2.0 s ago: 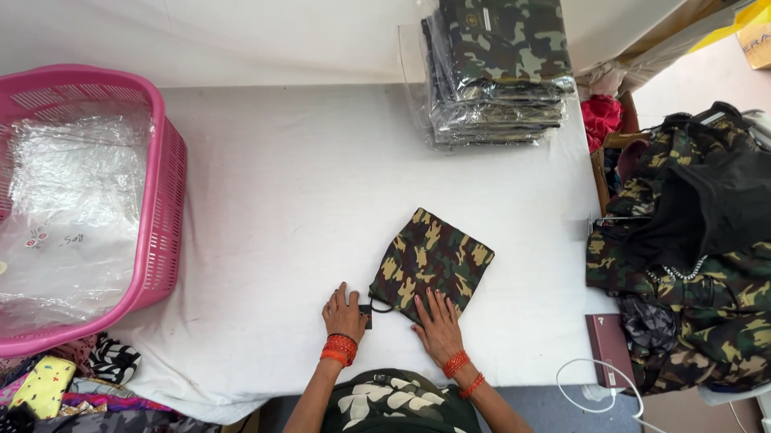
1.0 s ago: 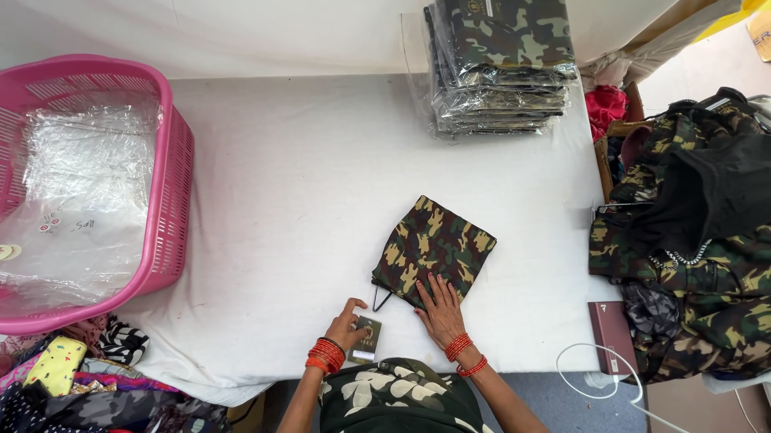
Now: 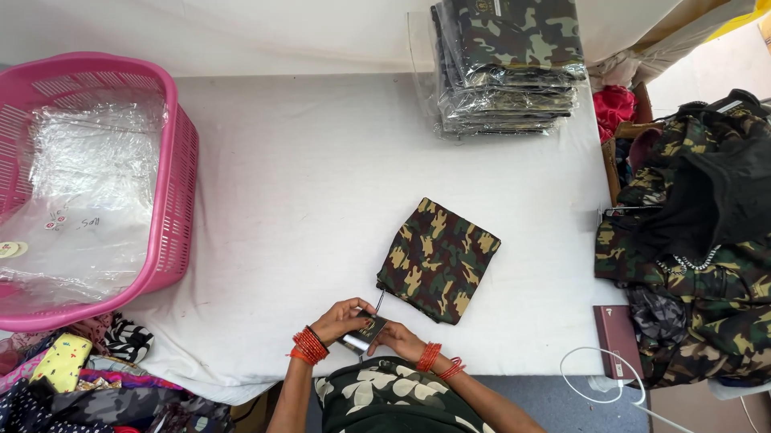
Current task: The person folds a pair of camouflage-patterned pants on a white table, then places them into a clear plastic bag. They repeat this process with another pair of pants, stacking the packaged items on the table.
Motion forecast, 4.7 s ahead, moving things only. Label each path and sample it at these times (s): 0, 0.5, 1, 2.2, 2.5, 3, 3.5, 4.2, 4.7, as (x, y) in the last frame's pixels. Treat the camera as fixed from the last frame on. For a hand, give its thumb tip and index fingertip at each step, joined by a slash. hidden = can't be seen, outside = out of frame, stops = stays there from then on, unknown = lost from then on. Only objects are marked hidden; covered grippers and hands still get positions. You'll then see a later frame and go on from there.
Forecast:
black clothing tag: (363, 332) (415, 268) (412, 269) (419, 271) stops
clear plastic bag with round sticker: hidden hidden hidden hidden hidden hidden (83, 212) (75, 229) (334, 280)
left hand: (368, 323)/(372, 314) (420, 291)/(405, 274) (388, 281)/(391, 259) (384, 295)/(389, 268) (358, 300)/(361, 284) (169, 250)/(169, 240) (160, 269)/(116, 246) (114, 255)/(95, 261) (331, 326)/(326, 326)
right hand: (372, 337)/(362, 330) (423, 305)/(417, 300) (408, 297)/(417, 267) (461, 265)/(453, 239) (395, 297)/(399, 266) (434, 309)/(453, 283) (459, 324)/(479, 307) (459, 327)/(477, 312) (478, 321)/(493, 304)

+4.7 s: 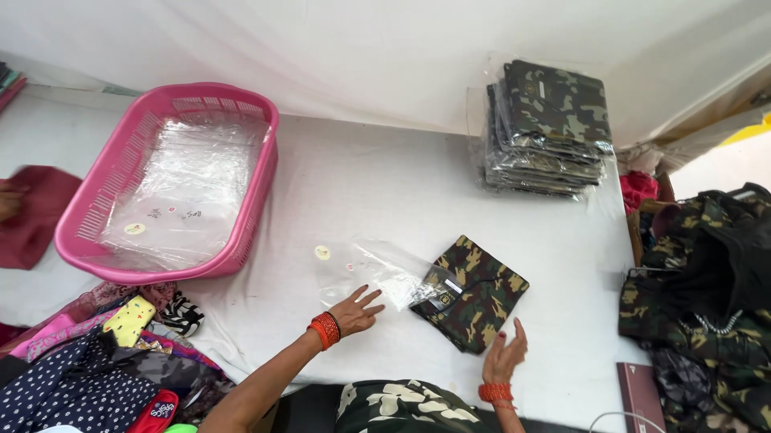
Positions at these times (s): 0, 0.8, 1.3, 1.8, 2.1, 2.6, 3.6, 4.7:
clear plastic bag with round sticker: (376, 274) (273, 178) (85, 193) hidden hidden hidden hidden hidden
left hand: (365, 319)/(360, 318) (164, 210)/(178, 222) (67, 198)/(74, 201) (232, 230)/(227, 218) (231, 227)/(226, 226) (216, 225)/(214, 216) (179, 170)/(180, 170) (194, 159)/(189, 158)
right hand: (501, 332)/(516, 320) (478, 342)/(492, 326) (477, 334)/(487, 318) stops

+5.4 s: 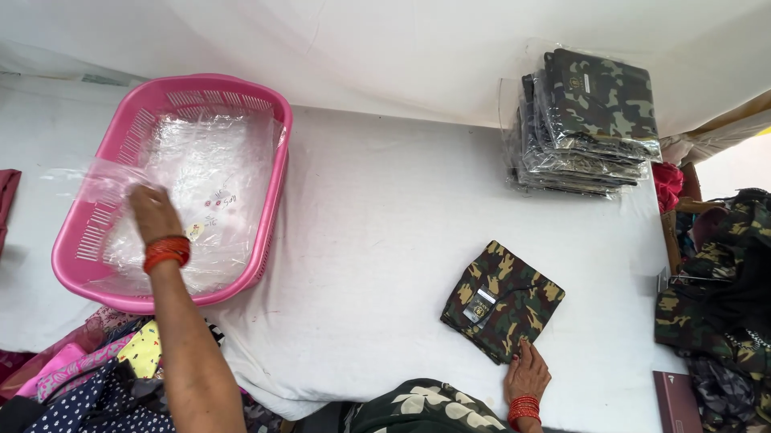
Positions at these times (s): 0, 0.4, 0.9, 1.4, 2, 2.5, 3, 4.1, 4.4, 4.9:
clear plastic bag: hidden (185, 210) (185, 210) (185, 203) (382, 254) (445, 291) (435, 271) (452, 267) stops
left hand: (158, 189)/(155, 190) (244, 232)/(214, 226) (237, 231)/(220, 212) (185, 204)/(184, 194) (383, 216)/(416, 202) (467, 331)/(480, 308) (425, 345)/(414, 309) (440, 318)/(452, 311) (458, 314)/(457, 309) (466, 319)/(452, 306)
right hand: (516, 355)/(525, 338) (513, 354)/(524, 337) (512, 354)/(522, 338) (512, 357)/(522, 341) (514, 346)/(526, 330) (480, 333)/(480, 320) (456, 310)/(446, 298) (507, 341)/(529, 340) (504, 334)/(511, 335) (512, 339)/(526, 327)

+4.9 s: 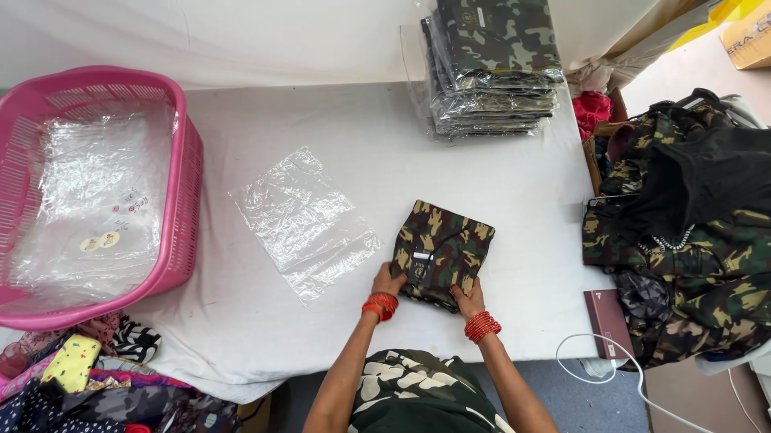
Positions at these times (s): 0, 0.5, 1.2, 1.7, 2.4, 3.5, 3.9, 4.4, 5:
folded camouflage pants: (441, 254) (444, 252) (444, 259) (448, 267) (380, 291) (394, 303) (398, 288) stops
clear plastic bag: (305, 223) (305, 223) (288, 237) (313, 242) (288, 239) (313, 239) (303, 245) stops
left hand: (406, 276)/(394, 265) (446, 309)/(436, 281) (340, 285)/(333, 271) (355, 284)/(366, 278) (350, 285)/(348, 258) (351, 283)/(369, 275) (347, 305)/(370, 267) (371, 305)/(385, 261) (365, 280)/(382, 247)
right hand: (453, 286)/(468, 272) (432, 276)/(454, 251) (446, 292)/(450, 273) (456, 303)/(459, 281) (424, 326)/(405, 310) (442, 337)/(422, 325) (433, 316)/(420, 299) (419, 321)/(404, 309) (432, 304)/(399, 298)

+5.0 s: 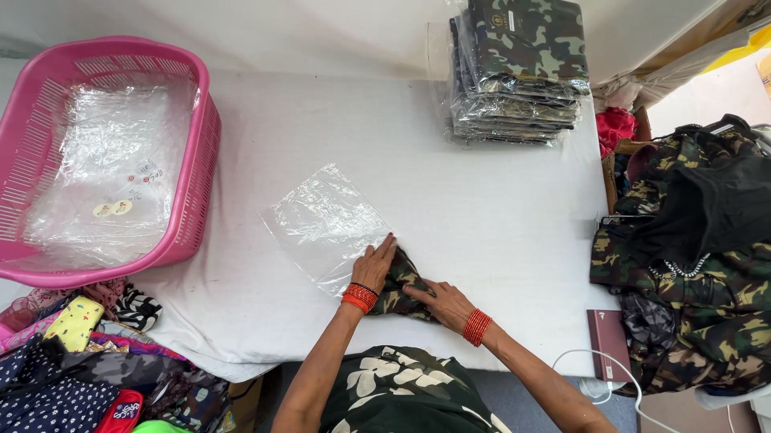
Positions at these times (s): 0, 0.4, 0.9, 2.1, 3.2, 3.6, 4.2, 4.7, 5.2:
folded camouflage pants: (401, 287) (409, 289) (392, 269) (388, 267) (390, 234) (393, 240) (387, 231) (381, 233) (380, 234)
clear plastic bag: (329, 227) (344, 216) (363, 219) (364, 228) (378, 214) (389, 232) (391, 234) (387, 239) (388, 240)
left hand: (373, 272)/(393, 241) (370, 272)/(391, 248) (399, 292)/(423, 255) (404, 302)/(430, 264) (402, 294)/(432, 265) (427, 316)/(454, 283) (423, 312)/(445, 288) (422, 310)/(433, 282) (422, 319)/(434, 299)
right hand: (437, 303)/(405, 294) (424, 302)/(427, 277) (425, 301)/(420, 277) (421, 302)/(415, 286) (411, 291)/(426, 265) (421, 291)/(428, 277) (420, 274)/(443, 249) (407, 257)/(415, 235) (377, 299)/(370, 269)

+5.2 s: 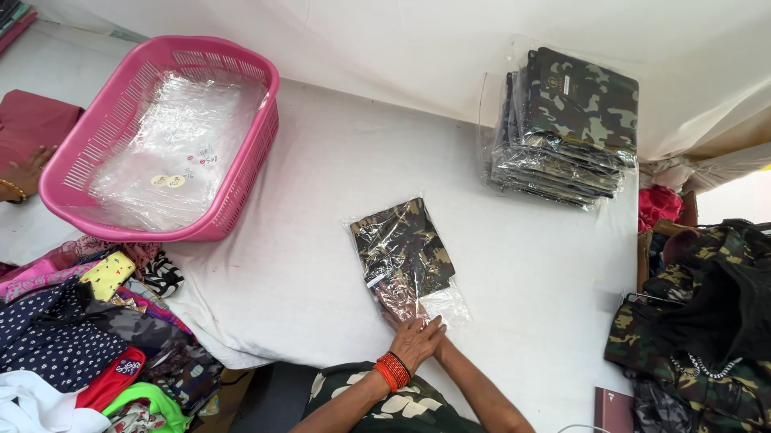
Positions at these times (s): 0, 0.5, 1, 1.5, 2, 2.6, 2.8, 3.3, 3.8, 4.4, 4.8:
folded camouflage pants: (401, 251) (399, 253) (399, 252) (399, 245) (400, 245) (403, 241) (402, 244) (405, 244) (405, 244) (402, 253) (428, 275)
clear plastic bag: (406, 262) (402, 262) (403, 266) (402, 259) (403, 257) (411, 262) (411, 264) (411, 260) (411, 260) (408, 268) (426, 293)
left hand: (424, 343)/(440, 327) (425, 332)/(431, 307) (358, 303)/(355, 299) (376, 277)/(365, 255) (372, 254)/(362, 229) (372, 253)/(364, 230) (375, 258)/(365, 238) (409, 297)/(404, 268) (394, 315)/(398, 285) (391, 319)/(371, 286) (375, 321)/(363, 285)
right hand: (385, 312)/(385, 282) (393, 271)/(395, 252) (373, 276)/(377, 280) (378, 272)/(374, 259) (409, 231)/(419, 209) (395, 285)/(399, 259) (398, 293)/(405, 268) (416, 276)/(427, 252) (442, 303)/(456, 277) (463, 284)/(474, 275) (461, 341)/(465, 341)

